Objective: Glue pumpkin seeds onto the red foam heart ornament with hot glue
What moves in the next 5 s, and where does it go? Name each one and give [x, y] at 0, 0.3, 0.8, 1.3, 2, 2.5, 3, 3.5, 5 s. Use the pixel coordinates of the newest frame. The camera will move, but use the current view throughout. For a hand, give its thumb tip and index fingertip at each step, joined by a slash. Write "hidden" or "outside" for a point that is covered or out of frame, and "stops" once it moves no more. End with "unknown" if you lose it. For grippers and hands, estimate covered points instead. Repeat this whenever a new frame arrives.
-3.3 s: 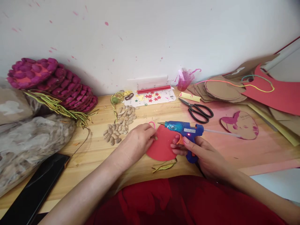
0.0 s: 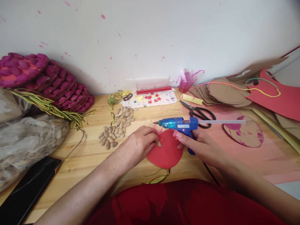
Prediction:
blue hot glue gun: [182, 126] [188, 131] [192, 146] [189, 146] [203, 145] [205, 146] [207, 149] [204, 150] [206, 153]
red foam heart ornament: [165, 150] [163, 156] stops
beige pumpkin seed: [159, 144] [158, 146] [158, 145] [155, 146] [157, 135] [158, 135] [159, 137] [161, 139] [161, 140]
left hand: [156, 142]/[161, 143] [156, 143]/[160, 145] [156, 144]/[160, 146] [153, 143]/[154, 147] [158, 138]/[156, 135] [158, 138]/[156, 135] [158, 138]/[161, 128] [159, 141]/[162, 130] [163, 151]/[164, 134]
right hand: [176, 133]/[177, 140] [182, 139]/[178, 141] [186, 157]/[176, 139] [182, 157]/[173, 138] [194, 154]/[200, 169] [194, 156]/[193, 165] [196, 158]/[200, 176] [195, 159]/[197, 173] [195, 164]/[200, 183]

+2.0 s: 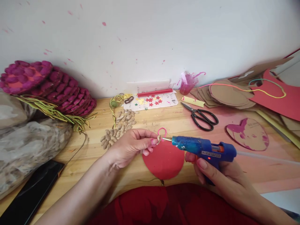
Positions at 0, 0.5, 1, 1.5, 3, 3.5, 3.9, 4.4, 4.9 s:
blue hot glue gun: [205, 150] [207, 151] [209, 154] [207, 155] [208, 159] [208, 159] [207, 157] [208, 160] [207, 161]
beige pumpkin seed: [158, 139] [159, 139] [160, 142] [162, 144] stops
left hand: [159, 142]/[157, 139] [159, 143]/[158, 140] [159, 143]/[162, 132] [160, 146]/[163, 134] [164, 156]/[165, 138] stops
right hand: [196, 159]/[202, 175] [196, 162]/[195, 171] [198, 164]/[202, 182] [197, 165]/[200, 179] [197, 170]/[203, 190] [196, 170]/[204, 189] [196, 170]/[203, 187] [195, 170]/[201, 186] [195, 169]/[203, 188]

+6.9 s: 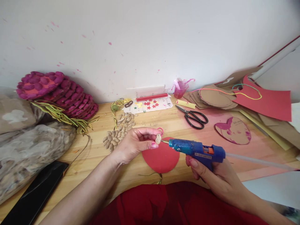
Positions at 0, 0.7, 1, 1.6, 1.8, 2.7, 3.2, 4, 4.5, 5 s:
blue hot glue gun: [199, 151] [200, 151] [199, 150] [194, 141] [196, 137] [195, 131] [193, 132] stops
red foam heart ornament: [161, 156] [161, 156] [161, 156] [161, 156] [161, 156] [168, 156] stops
beige pumpkin seed: [158, 139] [158, 138] [158, 138] [158, 139] [152, 137] hidden hidden [160, 145] stops
left hand: [159, 146]/[161, 134] [159, 145]/[160, 134] [159, 146]/[161, 134] [159, 147]/[160, 134] [152, 142]/[156, 134] [159, 148]/[160, 147] [160, 143]/[158, 151] [156, 147]/[159, 146] stops
right hand: [189, 160]/[197, 175] [189, 159]/[197, 176] [189, 158]/[197, 174] [187, 147]/[182, 153] [188, 141]/[181, 142] [189, 135]/[181, 134] [187, 136]/[180, 135] [186, 135]/[180, 135] [184, 136]/[179, 136] [183, 137]/[178, 136]

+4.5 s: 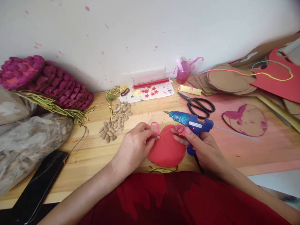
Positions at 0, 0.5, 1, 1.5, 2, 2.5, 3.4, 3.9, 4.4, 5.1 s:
beige pumpkin seed: [158, 137] [158, 136] [157, 136] [155, 137] [157, 137] [157, 138] [156, 140] [155, 141] [155, 141] [153, 142]
left hand: [154, 137]/[159, 137] [154, 136]/[158, 136] [154, 136]/[159, 136] [148, 141]/[154, 135] [154, 138]/[159, 136] [155, 139]/[158, 139] [145, 148]/[160, 139] [141, 141]/[154, 132] [146, 136]/[149, 129] [138, 149]/[143, 141]
right hand: [184, 127]/[179, 126] [183, 128]/[178, 127] [182, 129]/[177, 128] [181, 130]/[176, 129] stops

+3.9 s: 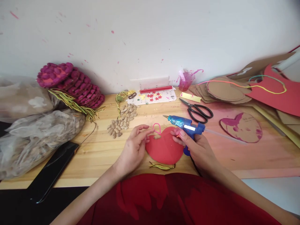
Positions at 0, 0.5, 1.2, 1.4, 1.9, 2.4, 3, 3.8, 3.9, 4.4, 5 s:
blue hot glue gun: [187, 126] [187, 127] [187, 126] [187, 127] [204, 132] [202, 121] [184, 116] [184, 118] [183, 118] [181, 120] [181, 121]
red foam heart ornament: [165, 147] [165, 147] [164, 147] [165, 146] [161, 141] stops
beige pumpkin seed: [157, 136] [157, 136] [156, 136] [156, 135] [152, 129] stops
left hand: [144, 138]/[156, 131] [149, 135]/[151, 128] [141, 144]/[146, 138] [143, 147]/[147, 140] [139, 149]/[142, 142] [129, 138]/[133, 142] [132, 130]/[135, 137] [169, 130]/[160, 130] [169, 130]/[160, 130] [170, 133]/[161, 133] [172, 138]/[163, 137]
right hand: [179, 131]/[175, 130] [179, 132]/[175, 130] [178, 131]/[175, 129] [178, 130]/[175, 128] [191, 134]/[188, 131] [190, 124]/[186, 124] [177, 119]/[174, 125] [166, 132]/[167, 131] [166, 133]/[168, 131] [168, 136]/[169, 129] [170, 139]/[172, 135]

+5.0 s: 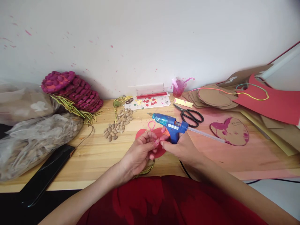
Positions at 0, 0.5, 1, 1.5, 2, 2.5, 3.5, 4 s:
blue hot glue gun: [172, 124] [170, 124] [173, 122] [172, 124] [176, 117] [173, 118] [173, 118] [168, 118]
left hand: [162, 141]/[155, 139] [159, 139]/[152, 137] [161, 144]/[158, 135] [157, 137]/[155, 141] [112, 125]/[111, 141] [93, 135]/[97, 137] [97, 137]/[102, 142] [108, 124]/[110, 122]
right hand: [161, 141]/[163, 137] [159, 140]/[159, 136] [160, 139]/[161, 135] [158, 141]/[162, 140] [163, 129]/[167, 127] [161, 129]/[166, 127] [162, 129]/[166, 129] [159, 125]/[164, 126]

